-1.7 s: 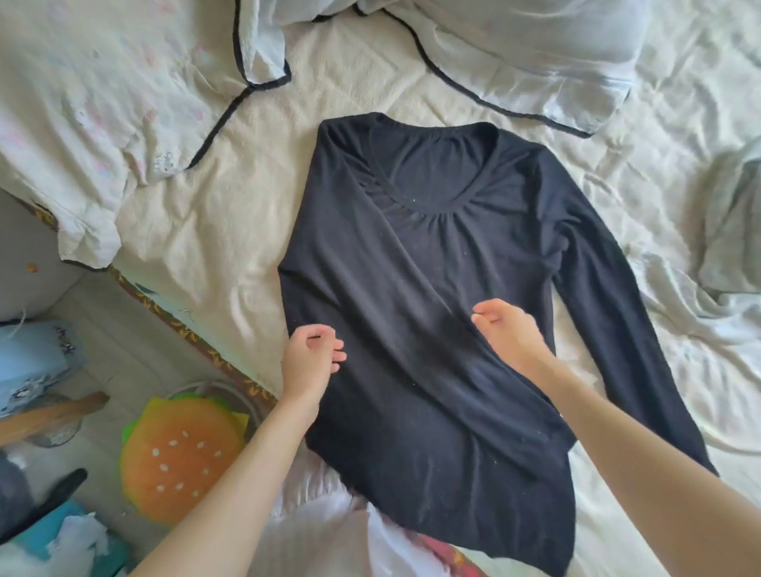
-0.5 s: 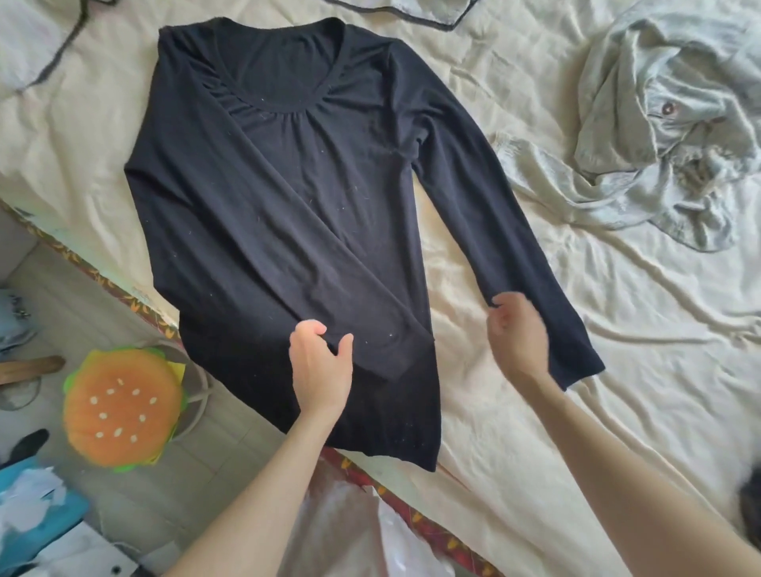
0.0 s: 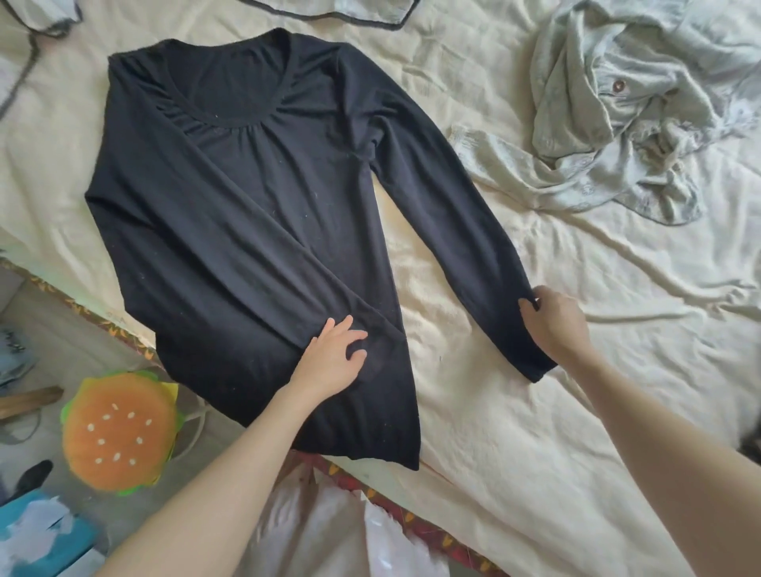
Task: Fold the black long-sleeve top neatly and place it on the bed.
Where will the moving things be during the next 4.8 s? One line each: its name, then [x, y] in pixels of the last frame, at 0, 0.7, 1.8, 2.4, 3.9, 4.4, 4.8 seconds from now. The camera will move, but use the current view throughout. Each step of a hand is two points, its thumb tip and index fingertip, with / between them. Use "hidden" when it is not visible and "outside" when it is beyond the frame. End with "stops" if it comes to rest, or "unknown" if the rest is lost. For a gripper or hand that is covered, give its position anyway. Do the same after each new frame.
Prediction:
black long-sleeve top: [268, 244] [271, 246] [260, 230] [278, 204] [241, 256] [212, 258] [196, 259]
left hand: [361, 346]/[366, 330] [317, 297]/[322, 303] [266, 126]/[266, 121] [329, 54]/[311, 52] [171, 331]/[178, 325] [157, 369]/[155, 370] [133, 383]/[149, 373]
right hand: [528, 298]/[530, 304] [392, 347]/[388, 344] [370, 163]/[358, 180] [376, 153]/[366, 146] [233, 319]/[243, 330] [209, 353]/[208, 366] [194, 375]/[210, 382]

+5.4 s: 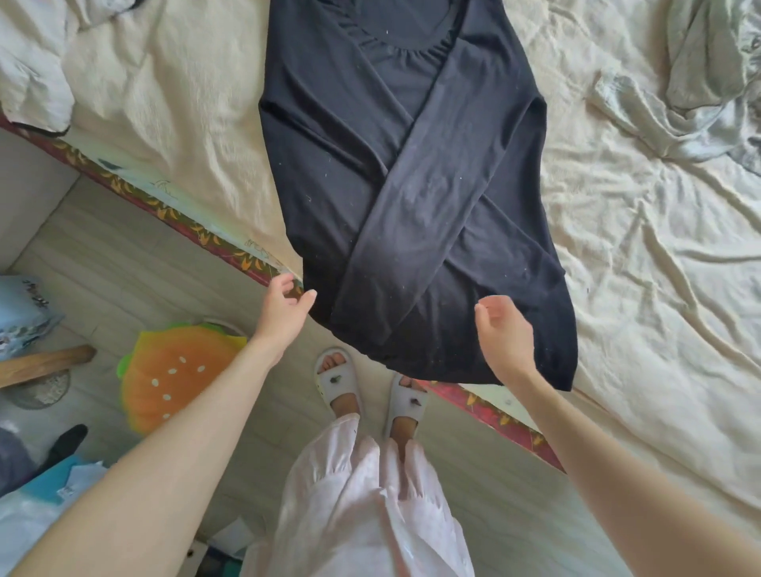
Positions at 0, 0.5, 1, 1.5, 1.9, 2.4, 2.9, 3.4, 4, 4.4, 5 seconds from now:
black long-sleeve top: [410, 173] [412, 181] [433, 195] [460, 239] [503, 318] [489, 257] [448, 166] [422, 126] [417, 125] [421, 101] [431, 111]
left hand: [312, 285]/[292, 270] [339, 314]/[327, 308] [357, 374]/[346, 369] [348, 432]/[350, 427] [362, 500]/[352, 479] [315, 341]/[304, 326] [271, 118]/[268, 120] [269, 6]/[265, 1] [327, 47]/[316, 11] [317, 136]/[270, 107] [292, 229]/[289, 228]
right hand: [484, 304]/[481, 318] [534, 271]/[554, 258] [547, 348]/[545, 350] [591, 377]/[582, 388] [643, 428]/[652, 446] [667, 300]/[675, 293] [590, 109]/[589, 97] [549, 16]/[549, 7] [490, 49]/[494, 22] [534, 133]/[543, 120] [561, 201]/[561, 201]

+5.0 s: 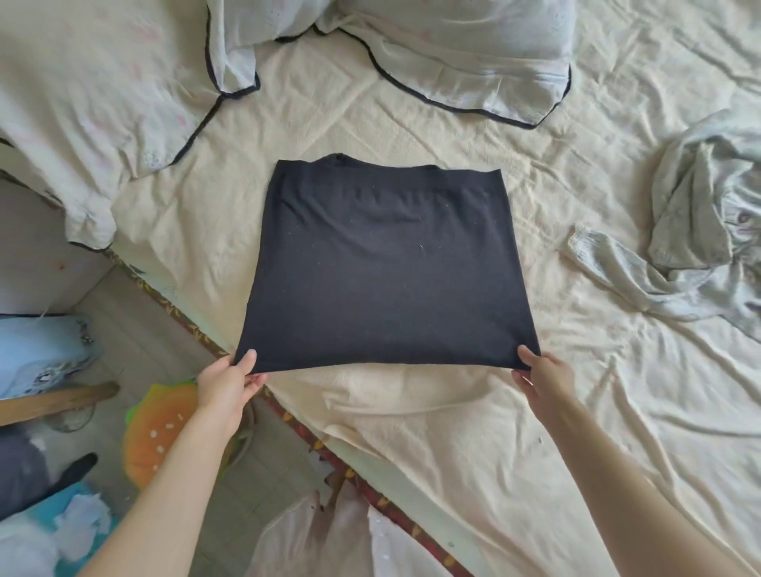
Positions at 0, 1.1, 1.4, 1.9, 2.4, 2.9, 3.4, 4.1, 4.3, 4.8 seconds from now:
black long-sleeve top: [386, 268] [467, 267] [470, 275] [465, 277] [464, 284] [412, 352] [381, 335] [367, 347] [367, 347] [421, 405]
left hand: [253, 354]/[252, 351] [460, 288]/[453, 292] [498, 371]/[511, 347] [444, 379]/[450, 356] [424, 352]/[410, 347] [330, 384]/[324, 367] [290, 333]/[280, 335] [267, 348]/[261, 344] [272, 344]/[259, 335] [243, 359]/[239, 323]
right hand: [517, 352]/[516, 353] [503, 324]/[482, 320] [539, 333]/[518, 336] [529, 358]/[525, 364] [513, 368]/[510, 366] [478, 450]/[473, 460] [474, 274]/[487, 267] [462, 302]/[458, 301] [455, 302]/[452, 309] [664, 391]/[662, 391]

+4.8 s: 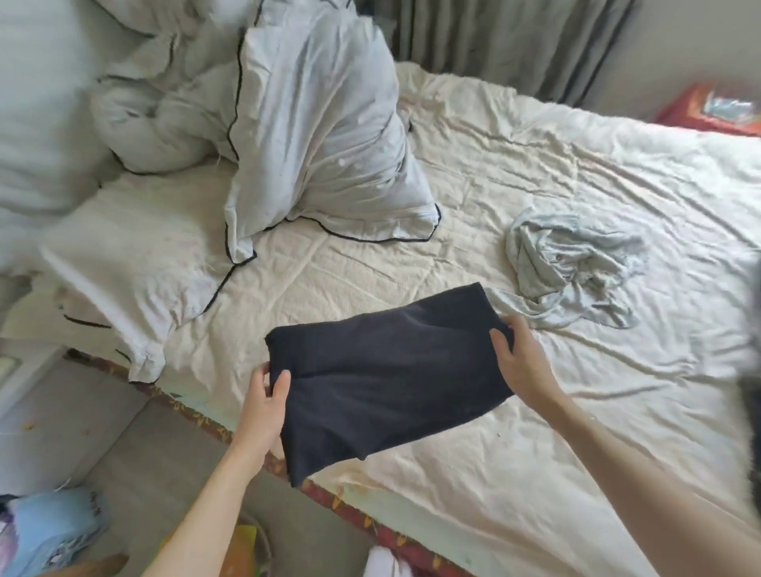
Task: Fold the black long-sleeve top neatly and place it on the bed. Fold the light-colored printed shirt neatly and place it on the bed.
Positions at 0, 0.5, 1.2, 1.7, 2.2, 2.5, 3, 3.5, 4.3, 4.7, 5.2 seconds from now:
black long-sleeve top: [386, 378] [642, 489] outside outside outside stops
light-colored printed button shirt: [571, 268] [571, 268] [571, 268] [571, 268] [571, 268] [571, 268] [571, 268] [571, 268] [575, 259] [564, 293] [577, 349]
left hand: [285, 364]/[277, 355] [536, 391]/[528, 372] outside outside outside outside outside [558, 412]/[544, 376] [508, 377]/[493, 325] [493, 347]/[487, 328] [580, 388]/[550, 363]
right hand: [494, 327]/[494, 328] outside outside outside outside outside outside [654, 411]/[656, 381] [566, 272]/[560, 274] [578, 338]/[580, 343] [603, 411]/[601, 415]

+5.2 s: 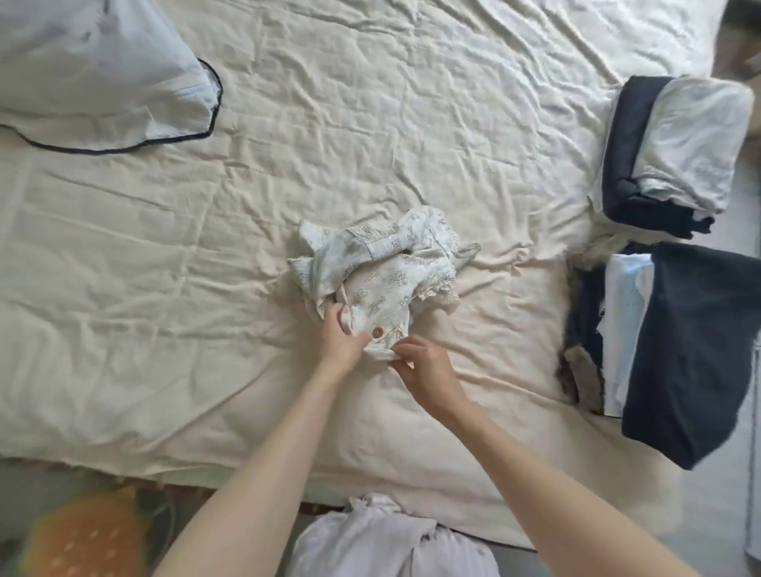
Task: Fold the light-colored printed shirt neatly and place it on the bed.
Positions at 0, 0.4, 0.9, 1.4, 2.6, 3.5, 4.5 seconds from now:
light-colored printed button shirt: [380, 276] [369, 312] [371, 309] [359, 330] hidden hidden hidden
left hand: [373, 331]/[348, 303] [297, 395]/[292, 386] [363, 300]/[360, 294] [323, 275]/[317, 288] unknown
right hand: [391, 358]/[390, 360] [434, 342]/[448, 335] [406, 291]/[407, 283] [396, 340]/[397, 327] unknown

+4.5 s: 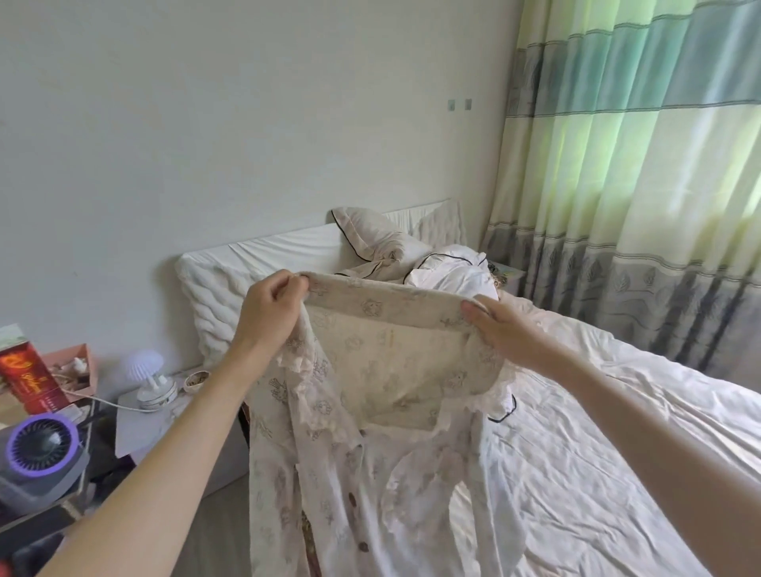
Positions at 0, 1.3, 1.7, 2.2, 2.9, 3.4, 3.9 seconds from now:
light-colored printed button shirt: [380, 446] [392, 433] [412, 449] [465, 540] outside outside [420, 455]
left hand: [303, 278]/[297, 304] [356, 274]/[367, 271] [340, 297]/[347, 294] [354, 367]/[366, 361] outside/[248, 559] [338, 431]/[332, 435] [383, 349]/[380, 353]
right hand: [459, 301]/[471, 325] [494, 312]/[498, 327] [502, 322]/[527, 337] [554, 391]/[523, 352] outside [556, 424]/[566, 438] [463, 348]/[470, 362]

